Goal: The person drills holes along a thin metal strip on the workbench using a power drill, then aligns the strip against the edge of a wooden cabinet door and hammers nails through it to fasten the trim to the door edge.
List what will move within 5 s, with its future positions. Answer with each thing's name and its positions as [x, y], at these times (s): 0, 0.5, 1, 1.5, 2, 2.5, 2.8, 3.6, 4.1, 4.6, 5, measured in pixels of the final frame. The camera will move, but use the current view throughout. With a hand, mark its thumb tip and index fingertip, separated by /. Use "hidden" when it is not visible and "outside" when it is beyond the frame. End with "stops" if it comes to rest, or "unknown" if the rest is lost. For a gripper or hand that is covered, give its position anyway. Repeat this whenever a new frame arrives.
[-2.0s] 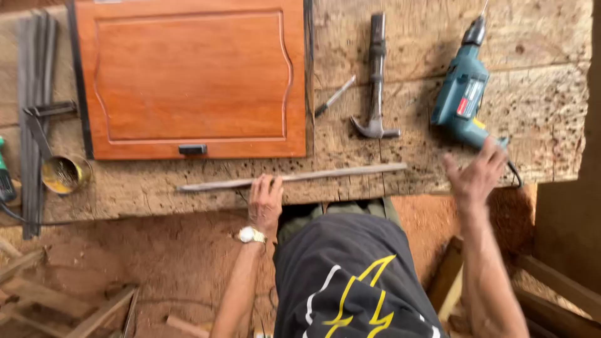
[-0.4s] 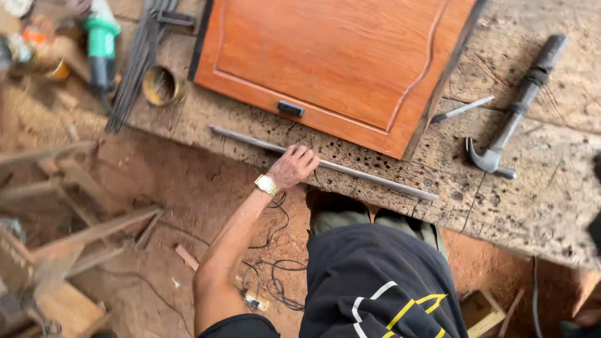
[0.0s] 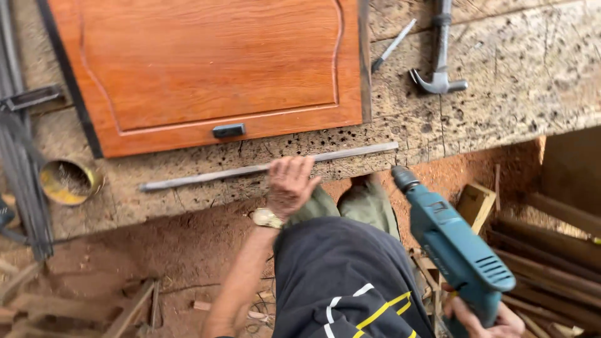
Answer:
teal power drill: [453, 244] [437, 229] [448, 224] [452, 222] [452, 223] [448, 220] [433, 225] [420, 200] [415, 198] [407, 209] [416, 198]
thin gray strip: [269, 167] [301, 165] [301, 165] [301, 165] [301, 165] [301, 165] [301, 165] [284, 152] [285, 148] stops
left hand: [320, 177]/[309, 156] [397, 183]/[398, 197] [440, 209]/[429, 207] [442, 209]/[430, 207] [442, 209]/[430, 208] [438, 207]/[426, 208] [376, 178]/[363, 163] [363, 148]/[363, 138] [368, 142]/[365, 136] stops
right hand: [456, 298]/[456, 289] [425, 286]/[440, 272] [423, 280]/[443, 264] [425, 279]/[443, 263] [425, 278]/[441, 264] [424, 277]/[439, 262] [417, 280]/[429, 266] [412, 271]/[425, 250] [400, 266]/[425, 246] [404, 279]/[424, 262] [406, 267]/[423, 249]

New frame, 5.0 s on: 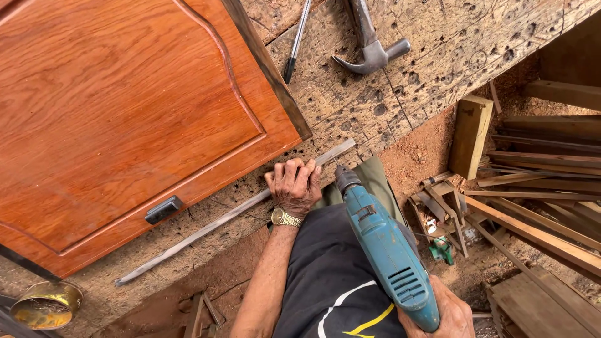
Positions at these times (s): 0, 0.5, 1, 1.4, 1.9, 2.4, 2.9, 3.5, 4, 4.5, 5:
thin gray strip: [238, 210] [239, 213] [240, 213] [244, 211] [246, 207] [247, 205] stops

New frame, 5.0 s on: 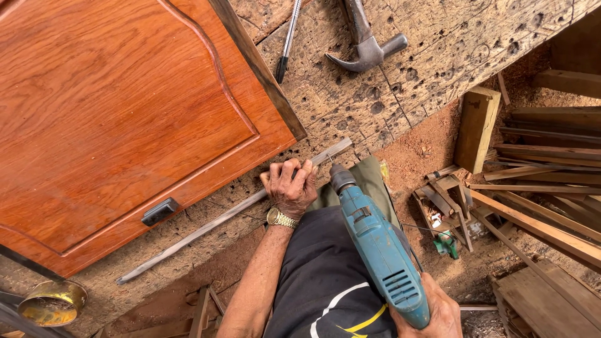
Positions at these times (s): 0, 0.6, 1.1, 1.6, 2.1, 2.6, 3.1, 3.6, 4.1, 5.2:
teal power drill: [377, 246] [374, 243] [375, 244] [376, 243] [375, 244] [403, 272] [382, 284] [284, 312] [277, 325] [269, 322]
thin gray strip: [236, 210] [234, 211] [233, 211] [235, 211] [236, 211] [236, 216] [234, 226] [217, 243] [211, 249] [207, 251]
left hand: [316, 168]/[310, 163] [315, 167]/[309, 164] [315, 167]/[310, 163] [316, 166]/[310, 163] [317, 167]/[311, 163] [315, 170]/[311, 166] [277, 210]/[253, 200] [214, 247]/[205, 244] [201, 261]/[190, 258] [199, 259]/[190, 259]
right hand: [392, 298]/[399, 270] [390, 296]/[395, 273] [388, 295]/[396, 266] [390, 294]/[395, 267] [388, 293]/[396, 266] [409, 311]/[427, 290] outside/[401, 317] outside outside outside

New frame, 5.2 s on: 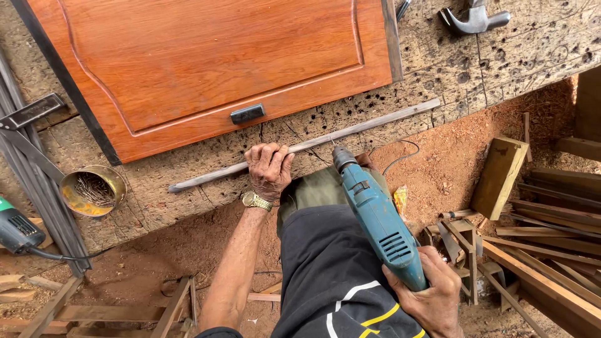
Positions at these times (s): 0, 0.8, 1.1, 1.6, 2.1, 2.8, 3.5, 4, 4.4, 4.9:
teal power drill: [376, 216] [387, 207] [386, 208] [384, 209] [384, 204] [390, 202] [389, 204] [390, 204] [383, 200] [389, 198]
thin gray strip: [306, 146] [314, 137] [305, 142] [307, 141] [308, 136] [313, 133] stops
left hand: [293, 153]/[286, 147] [278, 149]/[276, 139] [276, 152]/[275, 146] [278, 148]/[278, 144] [311, 141]/[306, 131] [328, 132]/[323, 125] [329, 132]/[324, 126] [330, 133]/[324, 125] [329, 133]/[322, 124] [328, 129]/[323, 121]
right hand: [385, 267]/[401, 252] [393, 258]/[407, 242] [396, 260]/[408, 245] [394, 260]/[407, 243] [396, 254]/[410, 240] [398, 250]/[412, 238] [396, 251]/[410, 237] [397, 252]/[410, 237] [389, 248]/[410, 231] [391, 246]/[406, 227]

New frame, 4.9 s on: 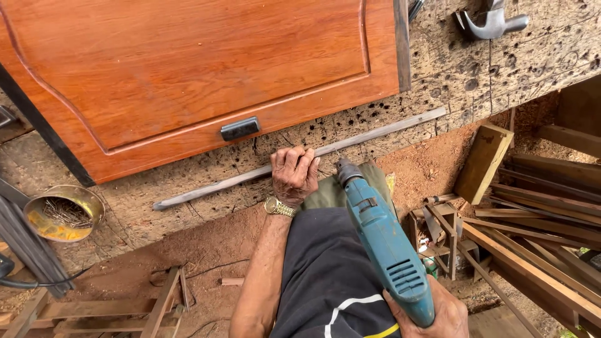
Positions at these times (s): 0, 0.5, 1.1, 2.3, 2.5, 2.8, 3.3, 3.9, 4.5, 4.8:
teal power drill: [383, 237] [388, 235] [410, 235] [398, 234] [396, 232] [395, 233] [394, 231] [396, 229] [400, 228] [402, 226]
right hand: [385, 292]/[400, 269] [389, 291]/[404, 272] [415, 295]/[424, 279] [405, 290]/[418, 271] [404, 288]/[416, 272] [403, 289]/[416, 269] [402, 289]/[416, 266] [400, 283]/[418, 269] [410, 284]/[424, 261] [410, 283]/[428, 260]

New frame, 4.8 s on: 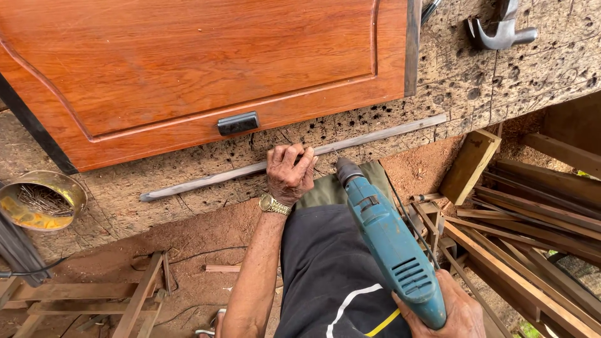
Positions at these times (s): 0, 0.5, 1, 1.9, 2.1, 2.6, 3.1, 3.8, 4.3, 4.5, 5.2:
teal power drill: [388, 237] [381, 237] [378, 239] [376, 240] stops
right hand: [393, 294]/[411, 271] [393, 297]/[408, 273] [393, 299]/[407, 269] [393, 301]/[405, 267] [392, 302]/[405, 268] [390, 303]/[405, 270] [389, 298]/[401, 270] [387, 298]/[399, 270] [384, 294]/[396, 273] stops

